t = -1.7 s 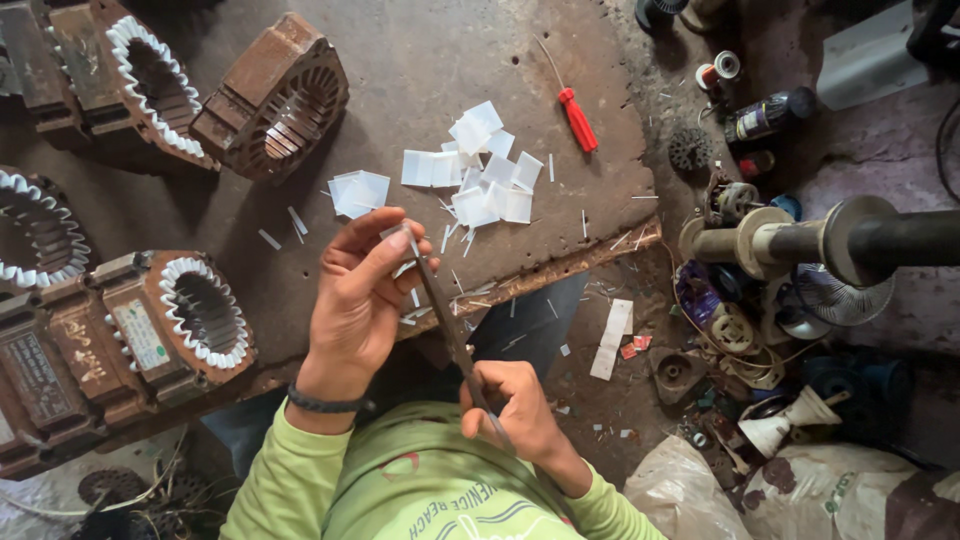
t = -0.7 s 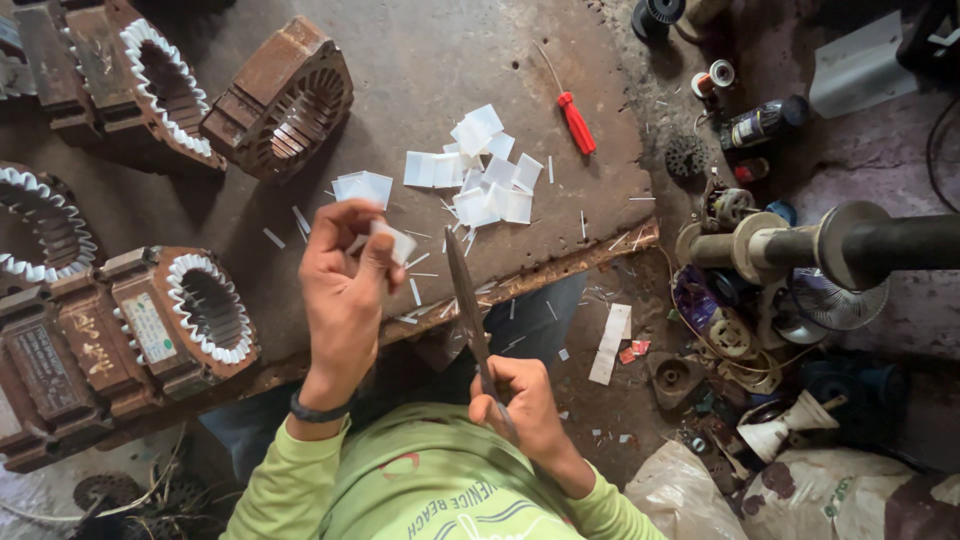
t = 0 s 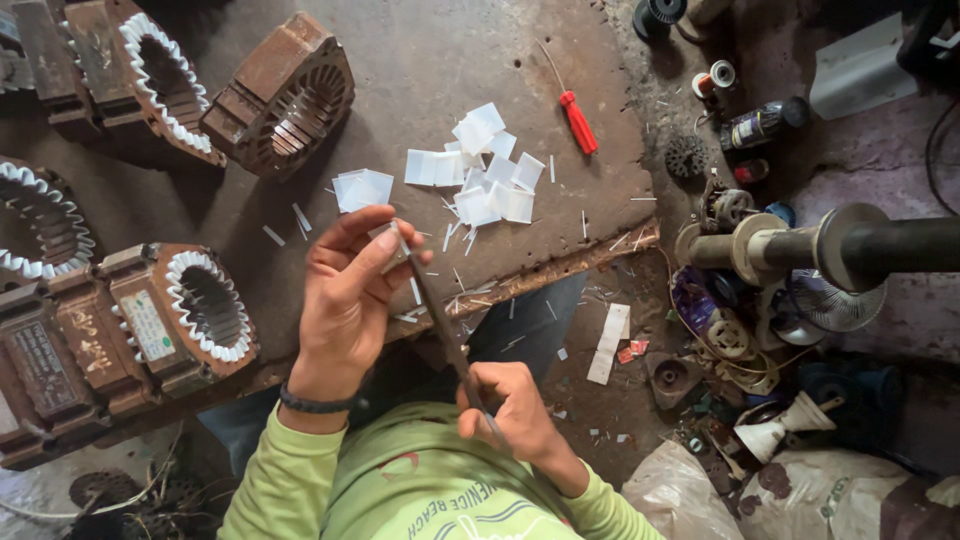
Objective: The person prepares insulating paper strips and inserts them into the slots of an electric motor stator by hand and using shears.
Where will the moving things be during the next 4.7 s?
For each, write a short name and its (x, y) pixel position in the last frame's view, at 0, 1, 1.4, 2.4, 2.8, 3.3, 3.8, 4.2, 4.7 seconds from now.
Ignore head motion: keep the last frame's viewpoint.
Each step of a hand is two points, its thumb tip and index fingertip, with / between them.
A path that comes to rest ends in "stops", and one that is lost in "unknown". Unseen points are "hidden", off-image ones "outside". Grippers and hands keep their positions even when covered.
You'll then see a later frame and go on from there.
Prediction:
large metal shears: (450, 339) (476, 329) (489, 318) (461, 341) (463, 340) (458, 339) (469, 336) (463, 336) (454, 339)
white insulating paper piece: (390, 246) hidden hidden (373, 183) stops
white insulating paper piece: (422, 166) (422, 166) (432, 168) (396, 235) stops
left hand: (387, 239)/(388, 213) (384, 199)/(389, 171) (429, 171)/(435, 132) (390, 238)/(398, 214) (384, 244)/(390, 219) (393, 242)/(397, 217) (397, 236)/(398, 220) stops
right hand: (458, 429)/(473, 410) (465, 391)/(482, 403) (480, 384)/(491, 395) (460, 427)/(475, 413) stops

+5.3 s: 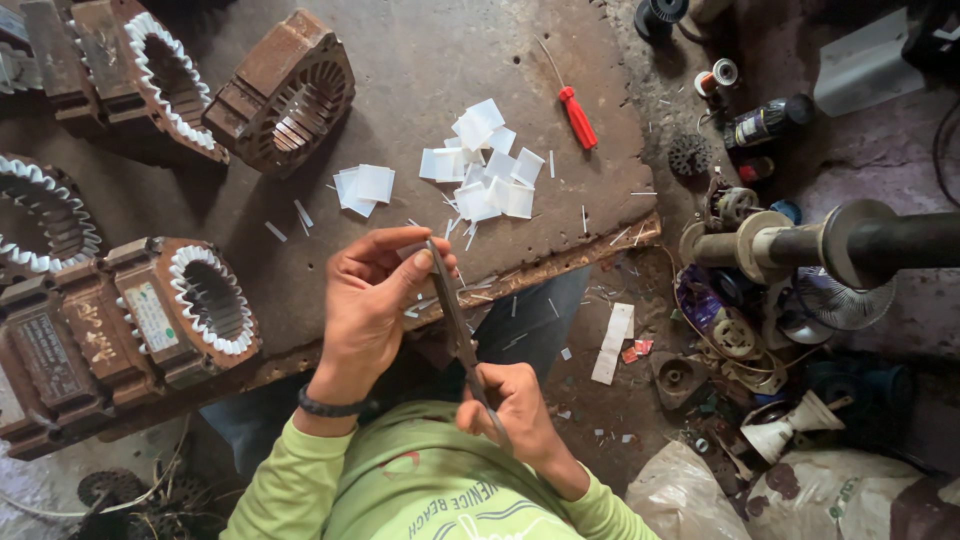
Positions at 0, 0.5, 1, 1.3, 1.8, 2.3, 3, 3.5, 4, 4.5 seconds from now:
large metal shears: (463, 342) (490, 317) (493, 314) (494, 310) (496, 312) (480, 331) (469, 335) (469, 340) (480, 323) (464, 337)
white insulating paper piece: (414, 251) hidden hidden hidden hidden (392, 176) stops
white insulating paper piece: (439, 164) (439, 164) (440, 170) (435, 184) (402, 168) (425, 237) (431, 234) (425, 243) (414, 231) (403, 230)
left hand: (424, 256)/(426, 234) (416, 185)/(409, 150) (440, 184)/(432, 162) (434, 179)/(435, 169) (395, 160)/(402, 149) (418, 236)/(424, 215) (429, 241)/(430, 217) (429, 248)/(435, 227) (409, 235)/(418, 211) (404, 233)/(407, 203)
right hand: (457, 413)/(474, 413) (479, 378)/(489, 392) (483, 374)/(490, 386) (484, 369)/(489, 380) (484, 371)/(493, 381) (475, 412)/(486, 400) (473, 425)/(478, 406) (458, 406)/(478, 412) (476, 409)/(489, 401) (469, 424)/(481, 411)

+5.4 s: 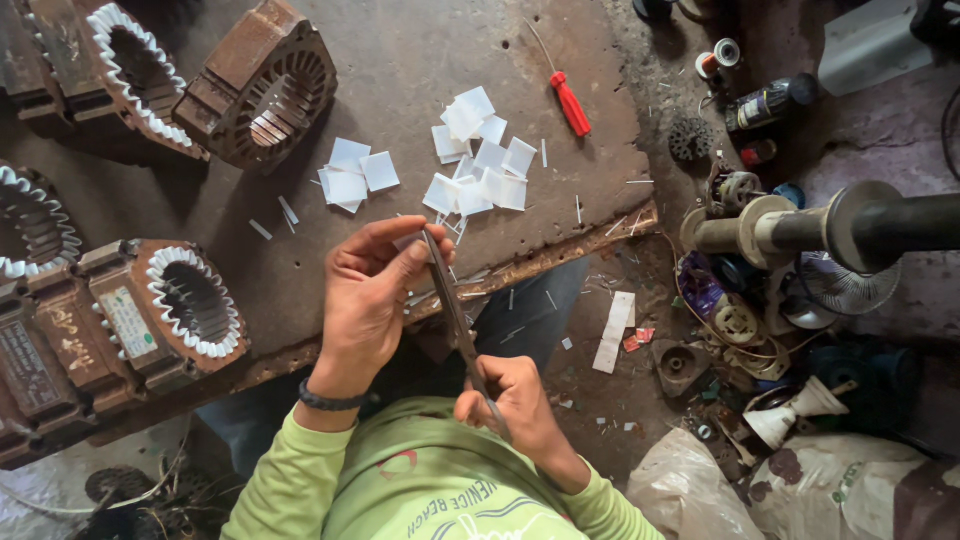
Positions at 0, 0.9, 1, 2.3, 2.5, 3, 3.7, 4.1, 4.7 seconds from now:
large metal shears: (462, 336) (496, 309) (496, 308) (451, 332) (457, 332) (469, 327) (460, 330) (450, 333) (461, 330)
white insulating paper piece: (411, 241) (386, 156) stops
white insulating paper piece: (442, 193) (439, 291) (444, 292) (396, 233) (410, 240) (410, 243) (388, 233) (396, 238) (395, 218)
left hand: (420, 245)/(421, 223) (448, 316)/(428, 302) (446, 316)/(430, 302) (397, 237)/(399, 207) (413, 245)/(416, 221) (408, 235)/(404, 220) (380, 233)/(386, 209) (398, 242)/(400, 213) (380, 222)/(383, 195)
right hand: (454, 401)/(472, 407) (483, 374)/(489, 383) (482, 374)/(488, 381) (458, 427)/(473, 405) (461, 422)/(474, 400) (458, 407)/(477, 403) (460, 418)/(474, 398) (456, 427)/(470, 403) (450, 398)/(472, 404)

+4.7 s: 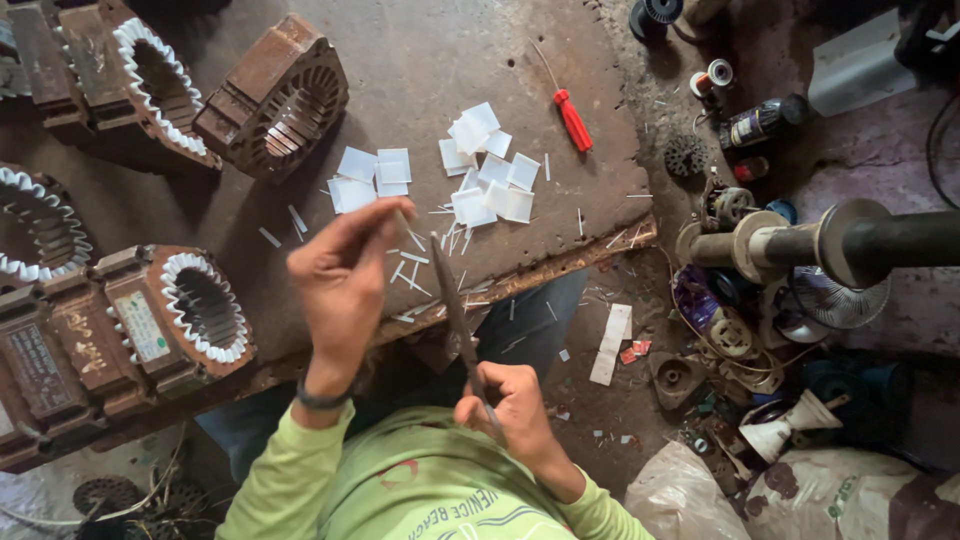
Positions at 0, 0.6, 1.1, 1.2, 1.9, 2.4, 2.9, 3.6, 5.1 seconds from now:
large metal shears: (463, 337) (512, 318) (509, 313) (499, 316) (455, 338) (463, 344) (470, 331) (457, 339) (519, 308)
white insulating paper piece: (471, 207) (483, 205) (428, 222) (427, 227) (404, 239) (418, 251) (406, 236) (410, 245) (390, 200)
white insulating paper piece: hidden hidden (465, 211) (465, 211) (465, 211) (465, 211) (465, 211) (465, 211) (468, 239)
left hand: (387, 229)/(390, 203) (487, 229)/(489, 187) (431, 222)/(439, 205) (420, 228)/(430, 211) (405, 246)/(407, 215) (425, 258)/(430, 230) (390, 230)/(402, 215) (412, 251)/(415, 224) (457, 273)/(462, 244)
right hand: (453, 404)/(474, 411) (491, 382)/(497, 392) (489, 380)/(498, 387) (483, 389)/(493, 389) (457, 433)/(472, 410) (451, 413)/(472, 413) (465, 415)/(480, 404) (461, 433)/(471, 408) (495, 365)/(501, 377)

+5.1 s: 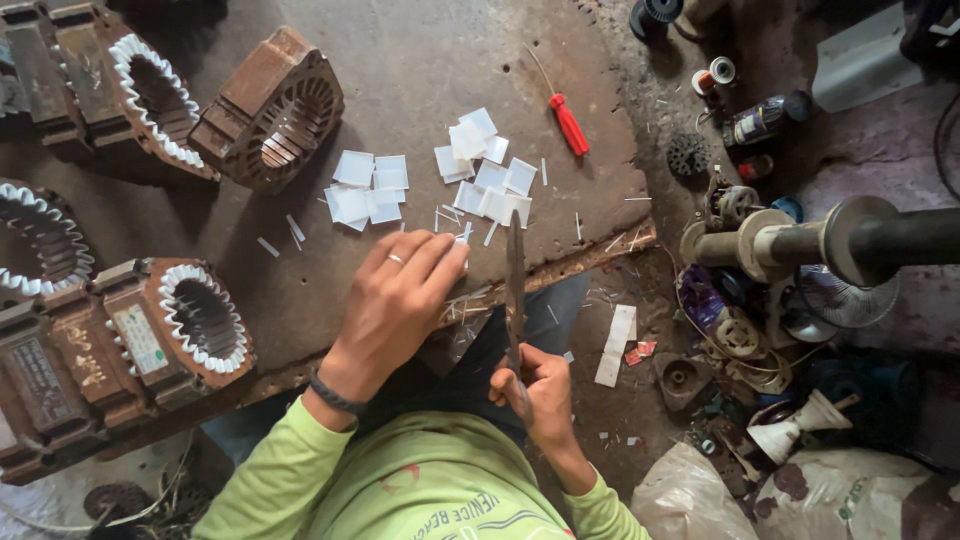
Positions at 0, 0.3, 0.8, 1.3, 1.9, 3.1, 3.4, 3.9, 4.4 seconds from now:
large metal shears: (514, 312) (516, 313) (516, 312) (510, 269) (462, 193) (434, 369) (439, 370) (457, 353) (429, 371)
white insulating paper piece: (461, 245) (455, 266) (455, 277) (421, 265) (375, 248) (376, 280) (373, 288) (357, 278) (347, 282)
white insulating paper piece: (470, 198) (470, 198) (470, 198) (470, 198) (449, 230) (444, 241) stops
left hand: (450, 279)/(454, 250) (446, 300)/(463, 268) (444, 314)/(455, 284) (444, 299)/(452, 271) (375, 244)/(384, 224) (379, 283)/(382, 255) (386, 286)/(390, 260) (356, 267)/(366, 253) (350, 276)/(354, 248)
right hand: (492, 370)/(499, 381) (493, 370)/(500, 382) (490, 367)/(497, 380) (476, 313)/(518, 324) (453, 258)/(500, 256) (446, 475)/(459, 443) (432, 455)/(461, 443) (451, 453)/(465, 434) (439, 476)/(455, 442)

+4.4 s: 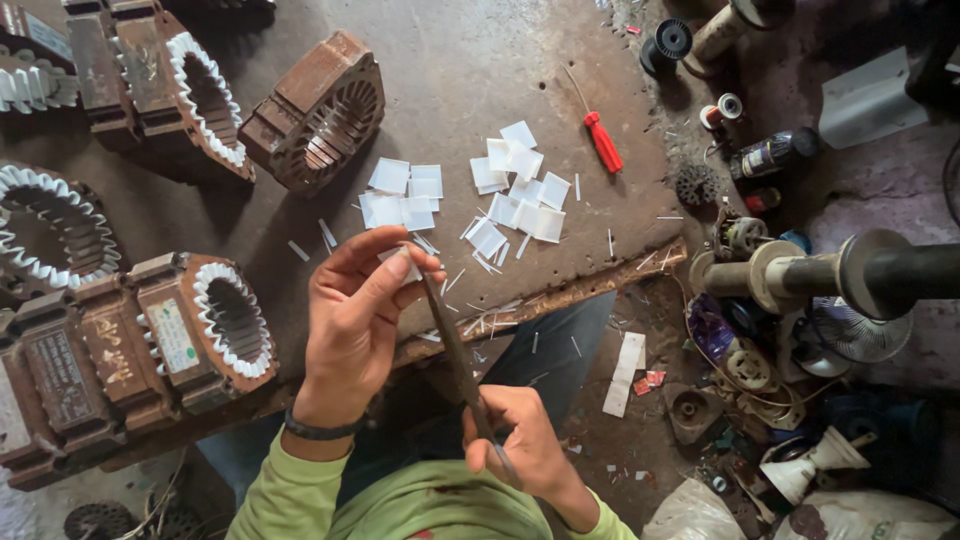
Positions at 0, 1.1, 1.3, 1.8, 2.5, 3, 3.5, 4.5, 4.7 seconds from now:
large metal shears: (459, 366) (522, 344) (540, 339) (533, 338) (504, 345) (468, 370) (477, 369) (467, 371) (464, 365)
white insulating paper piece: (401, 266) (416, 248) (419, 245) (419, 245) (419, 245) (419, 245) (419, 245) (419, 245) hidden
white insulating paper piece: (486, 237) (486, 237) (491, 269) (475, 309) (435, 273) (420, 264) (433, 280) (407, 267) (415, 269)
left hand: (397, 265)/(402, 238) (471, 266)/(474, 217) (512, 324)/(495, 273) (485, 350)/(487, 315) (426, 271)/(438, 255) (416, 264)/(420, 235) (445, 282)/(447, 258) (403, 268)/(408, 240) (417, 274)/(422, 245)
right hand: (471, 466)/(478, 440) (500, 414)/(505, 418) (518, 410)/(519, 412) (513, 406)/(513, 406) (493, 436)/(497, 421) (473, 463)/(484, 440) (459, 440)/(484, 439) (465, 459)/(483, 439) (470, 465)/(482, 441)

